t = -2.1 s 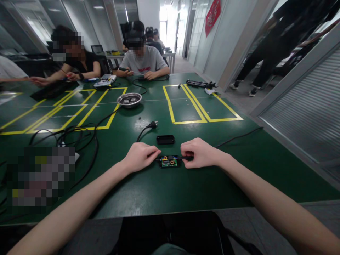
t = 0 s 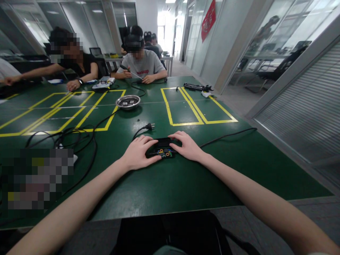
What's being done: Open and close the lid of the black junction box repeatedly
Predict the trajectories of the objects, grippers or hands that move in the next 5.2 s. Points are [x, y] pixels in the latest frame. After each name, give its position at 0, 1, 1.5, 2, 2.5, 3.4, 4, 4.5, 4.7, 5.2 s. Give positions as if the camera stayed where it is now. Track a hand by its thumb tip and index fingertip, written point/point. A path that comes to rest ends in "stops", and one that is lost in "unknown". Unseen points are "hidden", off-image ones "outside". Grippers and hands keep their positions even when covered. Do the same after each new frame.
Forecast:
black junction box lid: [164, 142] [163, 144] [163, 143] [163, 144] [164, 144] [167, 151] [165, 151] stops
left hand: [161, 157]/[159, 143] [160, 160]/[154, 149] [160, 160]/[160, 139] [160, 159]/[161, 140] [160, 160]/[162, 141] [160, 159]/[159, 153] [163, 158]/[163, 150] [164, 154]/[165, 150] [165, 155]/[165, 156] [165, 158]/[163, 150]
right hand: [171, 144]/[167, 139] [172, 145]/[168, 140] [171, 145]/[169, 140] [172, 146]/[169, 141] [172, 146]/[169, 142] [173, 160]/[168, 151] [166, 158]/[164, 153] [169, 160]/[163, 157] [168, 158]/[164, 160] [166, 157]/[164, 151]

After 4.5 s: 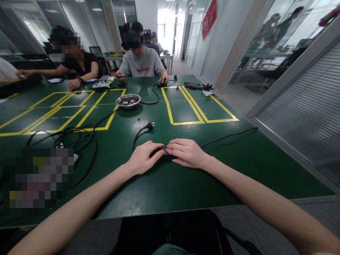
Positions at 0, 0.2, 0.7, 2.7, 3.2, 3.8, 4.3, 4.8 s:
black junction box lid: [166, 150] [165, 151] [164, 150] hidden [228, 119] [227, 121] [227, 119] [207, 129]
black junction box base: [166, 156] [165, 156] [164, 154] hidden [227, 122] [224, 126] [223, 122] [205, 139]
green circuit board with black power cord: [166, 153] [165, 153] [164, 152] hidden [227, 120] [225, 123] [228, 120] [208, 133]
left hand: [164, 153]/[165, 149] [166, 154]/[166, 155] [166, 157]/[164, 149] [161, 158]/[166, 150] stops

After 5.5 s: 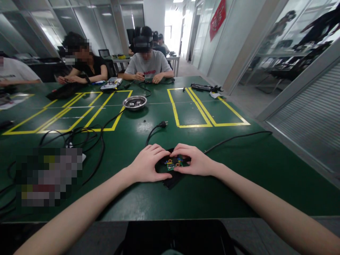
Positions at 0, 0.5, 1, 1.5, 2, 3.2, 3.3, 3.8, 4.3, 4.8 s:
black junction box lid: [172, 152] [170, 150] [169, 148] [167, 145] [168, 144] stops
black junction box base: [173, 179] [172, 177] [170, 173] [169, 167] [169, 167] [167, 163] [168, 162] [168, 162] [169, 160] [169, 159]
green circuit board with black power cord: [174, 164] [172, 160] [170, 159] [170, 158] [168, 154] [168, 151] [168, 151] [168, 153] [169, 156] [168, 156]
left hand: [171, 178]/[171, 157] [169, 183]/[172, 158] [170, 169]/[169, 155] [165, 158]/[165, 153] [162, 153]/[163, 153] [161, 150]/[159, 151] [161, 150]/[160, 151] [158, 146]/[148, 156] stops
right hand: [175, 169]/[170, 161] [170, 164]/[172, 159] [171, 163]/[171, 160] [172, 165]/[167, 157] [173, 162]/[168, 151] [174, 158]/[174, 147] [176, 155]/[177, 147] [182, 151]/[183, 153] [182, 154]/[184, 155] [180, 150]/[185, 154]

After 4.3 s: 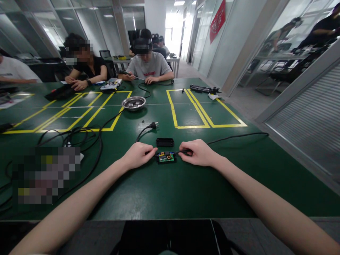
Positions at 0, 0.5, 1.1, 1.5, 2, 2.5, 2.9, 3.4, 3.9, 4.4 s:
black junction box lid: [165, 142] [165, 142] [165, 142] [165, 142] [165, 142] [165, 143] [167, 145] [167, 147] [167, 148] [168, 153]
left hand: [157, 150]/[146, 159] [157, 148]/[147, 157] [158, 149]/[150, 158] [157, 148]/[151, 156] [158, 147]/[155, 150] [161, 154]/[160, 150] [162, 165]/[160, 150] [161, 165]/[163, 140] [161, 164]/[162, 145] [161, 162]/[160, 153]
right hand: [179, 155]/[182, 155] [178, 150]/[182, 155] [178, 152]/[184, 157] [173, 148]/[177, 152] [175, 147]/[172, 147] [173, 146]/[171, 142] [173, 150]/[172, 142] [173, 150]/[171, 144] [174, 151]/[172, 146] [179, 155]/[173, 153]

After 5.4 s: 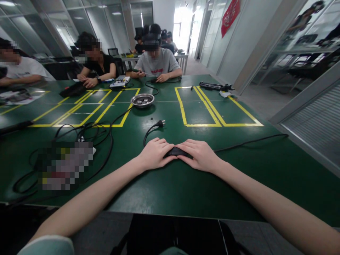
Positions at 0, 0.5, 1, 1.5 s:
right hand: [178, 156]/[173, 149] [179, 159]/[175, 150] [183, 154]/[175, 149] [184, 156]/[173, 145]

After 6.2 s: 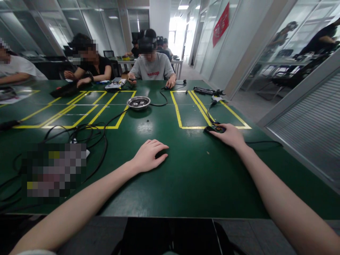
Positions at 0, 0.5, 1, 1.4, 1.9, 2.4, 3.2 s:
black junction box lid: [216, 127] [172, 156] [171, 149] [169, 145] [169, 145] [169, 143] [170, 142]
black junction box base: [213, 132] [175, 173] [178, 169] [178, 169] [177, 169] [173, 166] [172, 166]
green circuit board with black power cord: [217, 129] [175, 163] [174, 158] [174, 155] [173, 157] [171, 153] [172, 153]
left hand: [167, 155]/[168, 150] [170, 168]/[171, 159] [163, 156]/[168, 155] [163, 155]/[171, 152] [167, 155]/[166, 155] [164, 153]/[163, 153] [164, 152]/[163, 153]
right hand: [209, 131]/[215, 128] [175, 179]/[168, 163] [178, 163]/[175, 157] [176, 159]/[175, 155] [177, 162]/[181, 160] [177, 153]/[177, 153] [176, 160]/[174, 151]

